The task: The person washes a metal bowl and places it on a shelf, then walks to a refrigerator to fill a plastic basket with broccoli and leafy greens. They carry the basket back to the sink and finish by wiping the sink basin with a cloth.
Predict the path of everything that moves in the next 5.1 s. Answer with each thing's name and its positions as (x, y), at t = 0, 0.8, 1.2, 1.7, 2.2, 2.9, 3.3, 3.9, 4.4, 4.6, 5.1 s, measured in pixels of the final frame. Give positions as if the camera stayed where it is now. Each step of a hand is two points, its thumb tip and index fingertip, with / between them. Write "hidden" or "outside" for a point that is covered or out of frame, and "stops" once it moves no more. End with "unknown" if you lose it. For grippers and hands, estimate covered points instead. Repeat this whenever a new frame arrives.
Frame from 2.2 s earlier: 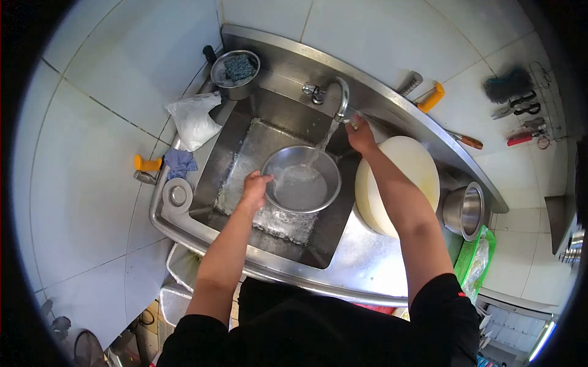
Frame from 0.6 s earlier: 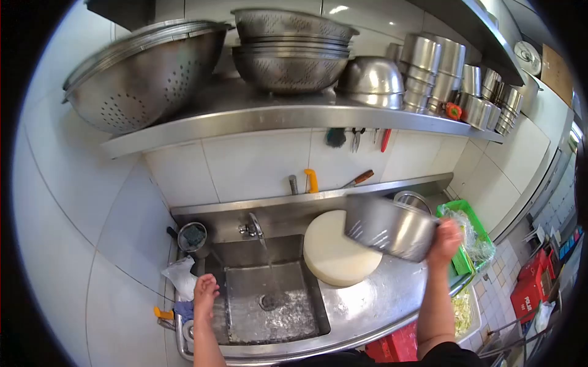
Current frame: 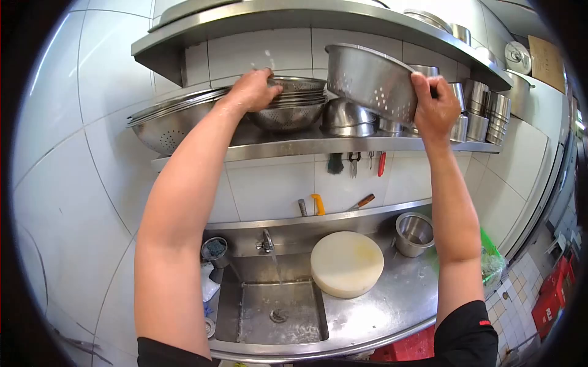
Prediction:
straight-sided perforated metal bowl: (372, 83) (341, 60) (269, 87) (274, 69) (290, 38) (273, 58) (277, 47) (281, 52) (258, 57) (256, 56) (294, 18)
wide steel colander: (292, 79) (235, 41) (202, 200) (231, 165) (281, 111) (299, 111) (300, 109) (303, 107) (305, 106) (305, 107) (294, 97)
wide steel colander: (292, 85) (235, 71) (216, 239) (240, 201) (281, 133) (298, 123) (299, 123) (301, 124) (301, 123) (301, 124) (283, 122)
stack of nested steel colanders: (288, 110) (288, 110) (288, 110) (284, 97) (295, 72) (276, 83) (284, 79) (284, 81) (271, 82) (267, 82) (305, 57)
left hand: (277, 89)/(269, 73) (180, 68)/(174, 64) (163, 245)/(144, 230) (200, 200)/(186, 185) (257, 127)/(244, 115) (287, 115)/(276, 112) (286, 112)/(274, 112) (287, 111)/(274, 114) (289, 110)/(277, 110) (293, 109)/(279, 109) (291, 89)/(277, 87)
right hand: (413, 74)/(422, 88) (366, 47)/(376, 55) (269, 82)/(290, 79) (276, 74)/(298, 72) (297, 44)/(321, 44) (277, 80)/(303, 67) (284, 53)/(312, 54) (292, 58)/(300, 47) (267, 59)/(300, 63) (267, 57)/(297, 65) (319, 17)/(345, 34)

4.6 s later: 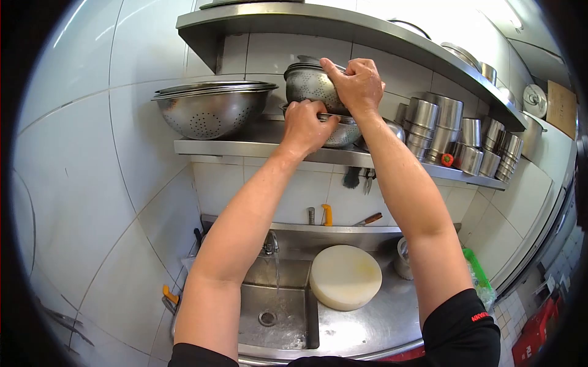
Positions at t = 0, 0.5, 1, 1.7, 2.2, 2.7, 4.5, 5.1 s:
straight-sided perforated metal bowl: (311, 60) (356, 32) (395, 50) (327, 73) (363, 69) (414, 86) hidden hidden
wide steel colander: (342, 118) (333, 107) (315, 52) (318, 37) (317, 47) (347, 88) hidden hidden
wide steel colander: (342, 134) (326, 129) (326, 129) (326, 129) (326, 129) (326, 129) hidden hidden
stack of nested steel colanders: (314, 87) (358, 72) (395, 87) (329, 104) (335, 104) (335, 104) hidden hidden
left hand: (337, 118)/(322, 116) (340, 99)/(325, 94) (302, 23)/(277, 23) (321, 24)/(289, 22) (314, 40)/(286, 47) (359, 107)/(339, 85) (263, 225)/(262, 221) (280, 259)/(282, 260)
right hand: (323, 63)/(347, 78) (381, 38)/(397, 59) (421, 54)/(427, 72) (344, 77)/(367, 80) (359, 67)/(379, 72) (422, 80)/(440, 91) (377, 95)/(380, 90) (380, 348)/(380, 352)

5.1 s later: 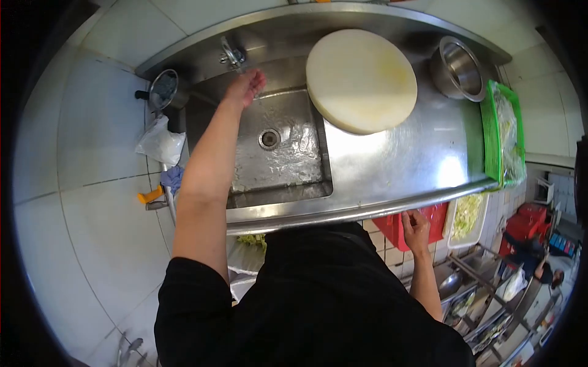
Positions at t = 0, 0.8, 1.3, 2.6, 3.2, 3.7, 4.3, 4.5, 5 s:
left hand: (254, 69)/(258, 69) (220, 202)/(217, 201) (219, 194)/(215, 196) (218, 195)/(212, 200) (216, 192)/(209, 194) (208, 190)/(208, 192) (208, 191)/(208, 194) stops
right hand: (406, 213)/(406, 217) (294, 165)/(298, 159) (296, 158)/(302, 151) (219, 122)/(223, 121) (228, 197)/(230, 196) (224, 218)/(227, 218) (227, 191)/(225, 190) (257, 93)/(256, 94) (294, 130)/(299, 135)

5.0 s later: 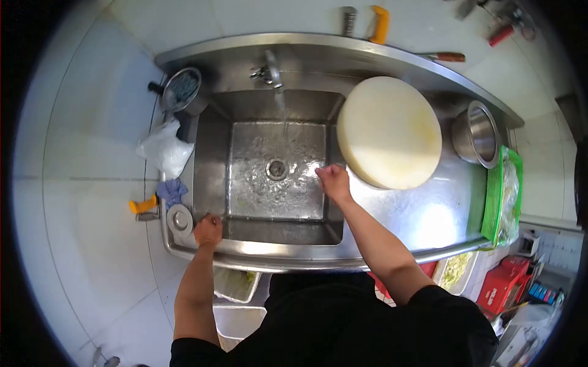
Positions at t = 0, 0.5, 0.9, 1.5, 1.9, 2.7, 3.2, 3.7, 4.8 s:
white plastic basket: hidden hidden hidden (393, 337) (393, 337) (393, 337) (393, 337) (387, 333) (400, 327)
left hand: (217, 217)/(214, 220) (266, 93)/(273, 94) (245, 67)/(250, 67) (340, 101)/(329, 80) (386, 110)/(372, 82) (469, 300)/(473, 298) (410, 327)/(409, 325) (398, 329)/(395, 329) (410, 312)/(418, 308)
right hand: (318, 170)/(323, 177) (422, 276)/(415, 281) outside outside (291, 364)/(288, 363) (353, 360)/(350, 359) (378, 344)/(374, 342) (371, 338)/(365, 342) (368, 351)/(364, 345)

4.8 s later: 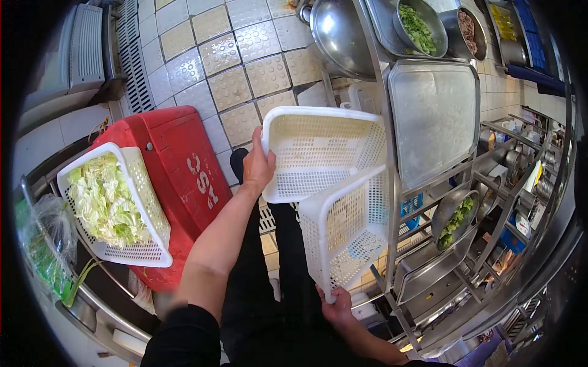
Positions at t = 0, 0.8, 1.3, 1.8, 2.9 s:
white plastic basket: (322, 150) (277, 146) (303, 153) (334, 141) (227, 171)
white plastic basket: (349, 231) (394, 198) (420, 200) (420, 200) hidden
left hand: (270, 153)/(259, 129) (225, 167)/(218, 154) (244, 181)/(232, 158) (279, 135)/(281, 132) (105, 270)/(61, 218)
right hand: (332, 292)/(326, 281) (378, 227)/(376, 225) (322, 197)/(341, 193) (360, 188)/(362, 185) (317, 207)/(304, 189)

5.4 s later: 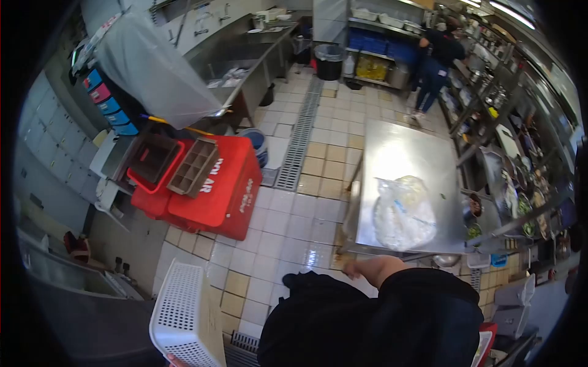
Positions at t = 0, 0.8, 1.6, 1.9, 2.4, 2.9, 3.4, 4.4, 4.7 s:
white plastic basket: (188, 317) (129, 298) (111, 225) (109, 211) (100, 223) (105, 225) (100, 215) (104, 229) (107, 228)
glass refrigerator door: hidden (52, 275) (52, 275) (55, 282) (52, 265) (53, 219) (57, 220) (68, 232) (68, 232)
bagged bunch of leafy greens: hidden hidden hidden hidden hidden (95, 287) (95, 287) (100, 286) (92, 266)
left hand: (171, 356)/(177, 359) (126, 284)/(123, 291) (60, 280)/(62, 295) (56, 293)/(61, 306) (58, 256)/(55, 265) (63, 212)/(55, 215) (63, 203)/(57, 207) (107, 288)/(104, 295) (99, 267)/(95, 270)
right hand: (344, 277)/(347, 278) (137, 263)/(140, 253) (118, 207)/(120, 205) (120, 195)/(120, 193) (98, 207)/(99, 202) (104, 213)/(103, 208) (99, 203)/(98, 198) (96, 213)/(95, 209) (102, 213)/(103, 210)

